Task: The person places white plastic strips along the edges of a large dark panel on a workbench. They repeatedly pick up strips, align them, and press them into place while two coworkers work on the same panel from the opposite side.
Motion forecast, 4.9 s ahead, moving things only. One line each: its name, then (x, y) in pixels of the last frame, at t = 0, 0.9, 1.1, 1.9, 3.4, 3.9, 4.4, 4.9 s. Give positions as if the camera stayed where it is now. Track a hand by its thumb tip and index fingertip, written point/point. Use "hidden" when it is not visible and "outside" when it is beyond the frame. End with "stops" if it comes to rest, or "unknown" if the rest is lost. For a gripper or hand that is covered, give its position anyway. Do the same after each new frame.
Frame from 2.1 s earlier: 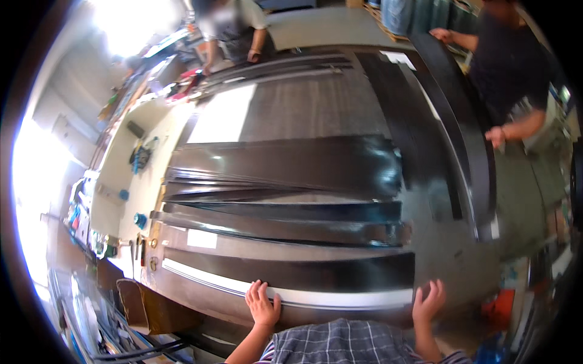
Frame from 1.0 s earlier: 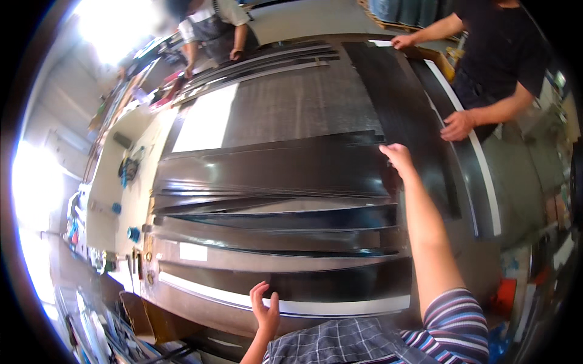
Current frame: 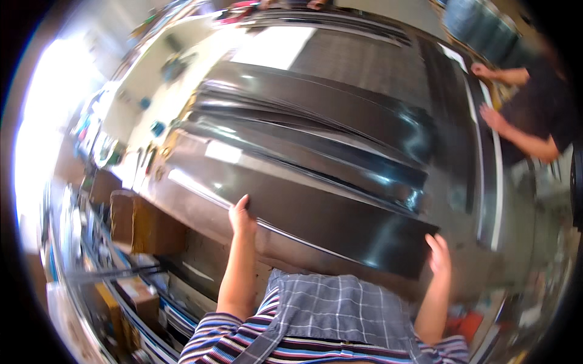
wide glossy dark sheet: (299, 212) (284, 196) stops
long white-backed strip: (287, 167) (318, 163) (320, 162) (307, 193) (209, 195) stops
left hand: (245, 196)/(242, 194) (321, 237)/(323, 227) (334, 242)/(336, 233) (313, 206)/(329, 206) (209, 193)/(200, 183) (217, 193)/(202, 180) (214, 193)/(200, 179) (212, 194)/(198, 179)
right hand: (429, 236)/(431, 233) (400, 191)/(404, 192) (400, 195)/(405, 196) (365, 251)/(364, 243) (271, 206)/(274, 205) (267, 204)/(269, 203) stops

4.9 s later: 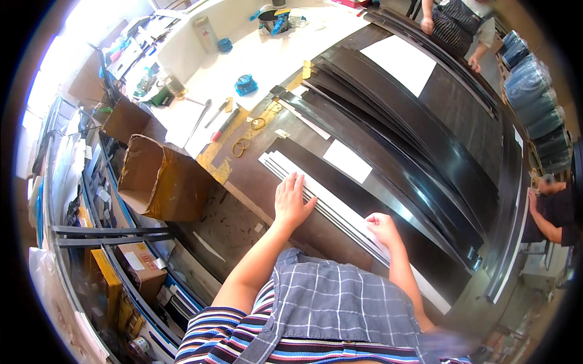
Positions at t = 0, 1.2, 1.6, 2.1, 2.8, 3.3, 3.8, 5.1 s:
long white-backed strip: (344, 210) (358, 224) (356, 224) (359, 224) (363, 226) (380, 238) (379, 233) (375, 233)
left hand: (313, 198)/(300, 175) (299, 180)/(287, 168) unknown
right hand: (366, 225)/(365, 223) (398, 259)/(402, 261) (398, 258)/(403, 261) (398, 257)/(402, 259) (395, 254)/(398, 258) (392, 255)/(397, 258) (424, 276)/(429, 278) (405, 280)/(422, 269)

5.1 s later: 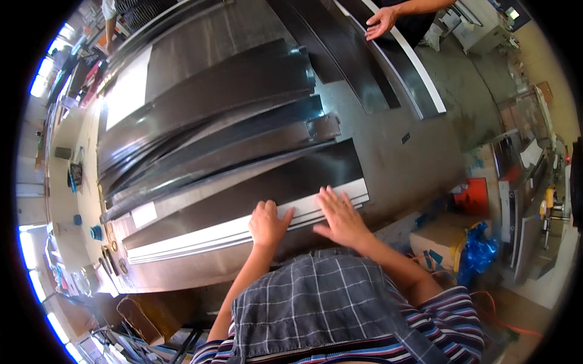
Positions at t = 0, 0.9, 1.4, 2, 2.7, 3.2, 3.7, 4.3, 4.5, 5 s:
wide glossy dark sheet: (202, 102) (202, 102) (202, 102) (202, 102) (202, 102) (202, 102) (202, 102) (199, 98) (189, 104) (197, 99)
left hand: (290, 211)/(274, 215) (252, 225)/(250, 225) (267, 220)/(264, 220) (272, 223)/(270, 223) (278, 228)/(276, 227) (281, 218)/(280, 218) (276, 228)/(274, 229) (264, 221)/(262, 222) stops
right hand: (322, 222)/(326, 193) (499, 95)/(510, 83) (422, 307)/(495, 168) (497, 363)/(510, 359) unknown

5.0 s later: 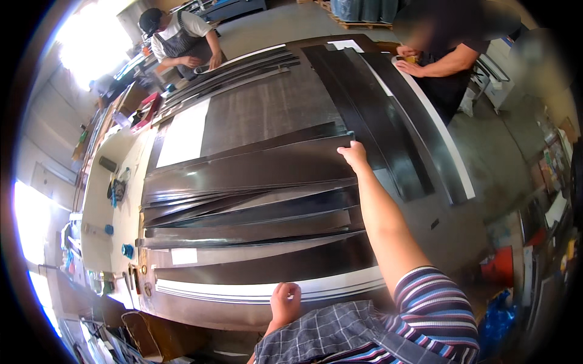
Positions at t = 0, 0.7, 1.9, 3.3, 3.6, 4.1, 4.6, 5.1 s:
wide glossy dark sheet: (251, 170) (262, 237) (220, 267) stops
long white-backed strip: (248, 233) hidden (247, 234) (270, 282) (259, 272) (236, 276) (222, 279) (226, 280)
left hand: (297, 289)/(295, 289) (213, 251)/(222, 246) (266, 293)/(246, 283) (205, 270)/(206, 260) (204, 277)/(198, 265) (194, 289)/(186, 285) (196, 291)/(183, 282) (192, 289)/(180, 282)
right hand: (340, 147)/(345, 144) (411, 205)/(411, 203) (353, 217)/(356, 218) (431, 242)/(432, 231) (291, 282)/(283, 258) (250, 278)/(251, 274) (235, 279)/(237, 278) (235, 279)/(239, 278)

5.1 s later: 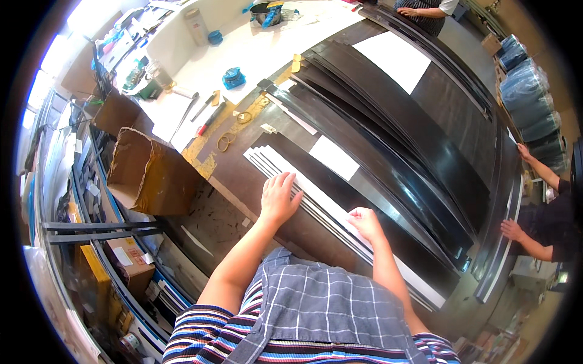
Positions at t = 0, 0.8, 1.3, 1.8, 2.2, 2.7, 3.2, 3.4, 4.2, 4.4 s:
long white-backed strip: (335, 210) (334, 210) (338, 216) (346, 226) (344, 225) (343, 224) (344, 224) (344, 225) (365, 245) (370, 248)
left hand: (299, 193)/(293, 175) (287, 179)/(282, 167) (278, 169)/(275, 165) (277, 167)/(272, 162) (276, 167)/(272, 161) (275, 168)/(271, 162) (280, 171)/(271, 161) (275, 168)/(269, 160) (361, 238)/(352, 232) (359, 236)/(349, 230)
right hand: (347, 218)/(348, 219) (346, 217)/(347, 216) (374, 250)/(377, 252) (387, 261)/(392, 263) (386, 261)/(391, 264) (386, 262)/(391, 264) (385, 259)/(390, 261) (380, 254)/(384, 255) (421, 292)/(424, 293) (427, 297)/(432, 300)

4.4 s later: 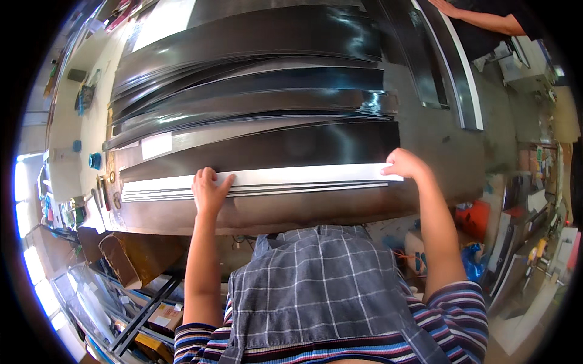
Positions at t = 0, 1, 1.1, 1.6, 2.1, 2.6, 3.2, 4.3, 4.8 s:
long white-backed strip: (260, 176) (273, 177) (259, 179) (259, 179) (259, 179) (259, 179) hidden hidden hidden
wide glossy dark sheet: (241, 37) (241, 37) (241, 37) (241, 37) (228, 56) (248, 77) (242, 149) (243, 155) (243, 155)
left hand: (231, 177)/(214, 182) (326, 177)/(307, 178) (324, 177)/(306, 177) (301, 179)/(294, 179) (305, 168)/(300, 167) (228, 116)/(239, 113) (202, 172)/(203, 167) (275, 180)/(257, 163) (289, 182)/(273, 165)
right hand: (383, 174)/(394, 173) (383, 176)/(397, 176) (397, 176)/(410, 179) (381, 75)/(370, 77) (343, 41)/(347, 44) (401, 74)/(391, 69) (384, 144)/(385, 150) unknown

